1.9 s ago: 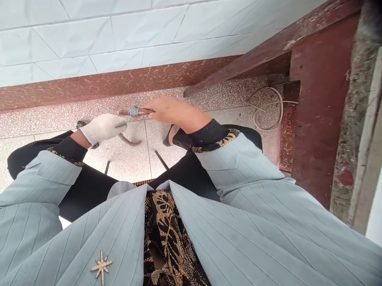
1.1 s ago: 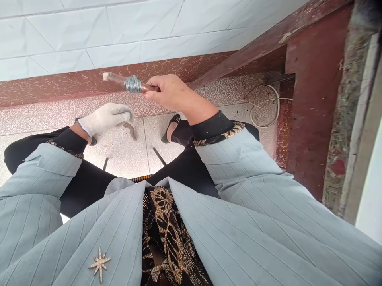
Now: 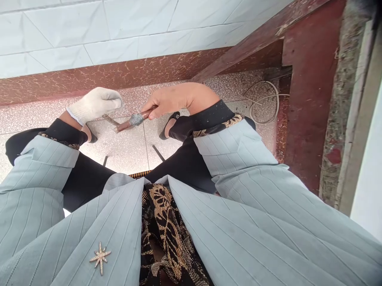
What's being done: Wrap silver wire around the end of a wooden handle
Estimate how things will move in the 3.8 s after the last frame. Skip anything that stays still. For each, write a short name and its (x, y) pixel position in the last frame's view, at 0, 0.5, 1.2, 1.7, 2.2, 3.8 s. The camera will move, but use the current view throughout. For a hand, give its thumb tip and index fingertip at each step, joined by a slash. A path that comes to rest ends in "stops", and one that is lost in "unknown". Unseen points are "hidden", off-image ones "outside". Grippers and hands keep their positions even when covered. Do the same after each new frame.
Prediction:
wooden handle with silver wire coil: (136, 120) (153, 47) (138, 86) (141, 115) (137, 83) (137, 106)
curved brown stick: (111, 121) (128, 121) (117, 124) (121, 121) hidden (121, 129)
left hand: (120, 106)/(118, 110) (130, 107)/(130, 112) (127, 97)/(123, 105) (130, 116)/(126, 121) unknown
right hand: (130, 101)/(139, 103) (138, 61)/(141, 67) (141, 100)/(148, 98) (151, 111)/(148, 114) (138, 97)/(144, 95) (146, 111)/(148, 110)

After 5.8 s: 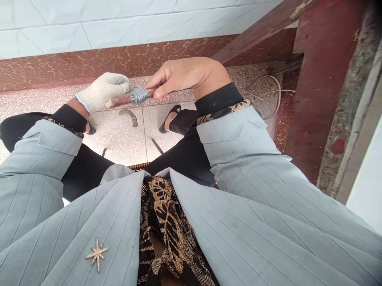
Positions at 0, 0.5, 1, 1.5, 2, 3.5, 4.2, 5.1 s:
wooden handle with silver wire coil: (140, 95) (145, 42) (139, 62) (140, 87) (147, 42) (140, 62) (138, 84) (145, 56)
curved brown stick: (130, 114) (124, 115) (122, 118) (119, 121) (117, 118) hidden (112, 117) (119, 118)
left hand: (131, 87)/(123, 90) (136, 92)/(132, 100) unknown
right hand: (147, 101)/(153, 102) (138, 59)/(144, 64) (140, 78)/(143, 79) (145, 93)/(148, 92) (138, 58)/(149, 62) (141, 82)/(148, 81) (140, 94)/(139, 95) (142, 73)/(141, 75)

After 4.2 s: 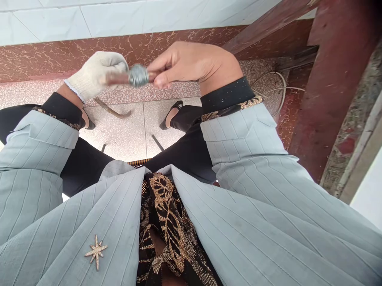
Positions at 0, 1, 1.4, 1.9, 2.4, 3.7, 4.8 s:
wooden handle with silver wire coil: (140, 76) (149, 44) (148, 54) (148, 45) (147, 100) (168, 34) (151, 46)
curved brown stick: (112, 111) (120, 113) (121, 115) (120, 115) (116, 110) (122, 109) (122, 106)
left hand: (125, 72)/(121, 81) (123, 73)/(128, 81) (134, 91)/(131, 98) (124, 70)/(126, 79) (130, 74)/(126, 84) (131, 86)/(132, 94) (134, 85)/(135, 92)
right hand: (142, 86)/(141, 88) (146, 64)/(144, 67) (154, 66)/(156, 66) (147, 60)/(142, 66) (153, 100)/(156, 103) (156, 33)/(150, 45) (148, 63)/(153, 63)

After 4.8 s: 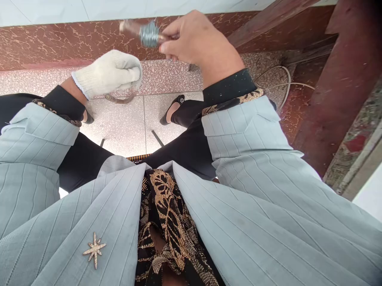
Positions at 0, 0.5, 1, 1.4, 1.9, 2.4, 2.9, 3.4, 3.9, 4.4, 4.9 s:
wooden handle with silver wire coil: (152, 36) (149, 47) (147, 46) (147, 60) (144, 42) (144, 44) (148, 57) (145, 37) (150, 65) (143, 80) (152, 59)
curved brown stick: (121, 101) (118, 102) (127, 107) (125, 109) (129, 109) (125, 102) (127, 100) (125, 102) (130, 98) (125, 102) (116, 105)
left hand: (133, 78)/(134, 86) (131, 63)/(124, 72) (135, 85)/(133, 92) (127, 72)/(124, 69) (141, 91)/(139, 96) (131, 70)/(132, 78) (131, 77)/(137, 84) (129, 63)/(133, 75) (130, 79)/(135, 83) (134, 69)/(129, 70) (133, 87)/(133, 93)
right hand: (149, 55)/(154, 55) (149, 64)/(160, 67) (155, 61)/(155, 62) (153, 72)/(153, 72) (139, 61)/(151, 60) (145, 61)/(147, 68) (153, 68)/(155, 70) (145, 56)/(147, 63) (155, 72)/(158, 73) (148, 82)/(151, 87) (151, 67)/(158, 66)

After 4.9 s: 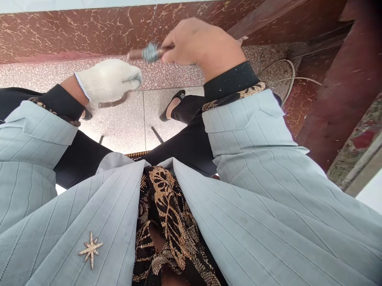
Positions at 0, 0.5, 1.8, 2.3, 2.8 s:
wooden handle with silver wire coil: (152, 53) (145, 84) (193, 41) (143, 82) (151, 12)
curved brown stick: (115, 102) hidden (117, 102) (116, 83) (119, 105)
right hand: (150, 62)/(157, 61) (152, 84)/(157, 85) (155, 9)/(155, 16) (153, 81)/(154, 85) (146, 33)/(145, 36)

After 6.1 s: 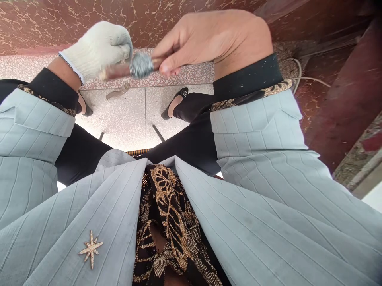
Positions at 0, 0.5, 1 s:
wooden handle with silver wire coil: (142, 65) (150, 62) (157, 59)
curved brown stick: (118, 92) (114, 96) (121, 102)
left hand: (134, 57)/(142, 61) (153, 68)/(158, 66) (132, 70)/(135, 73)

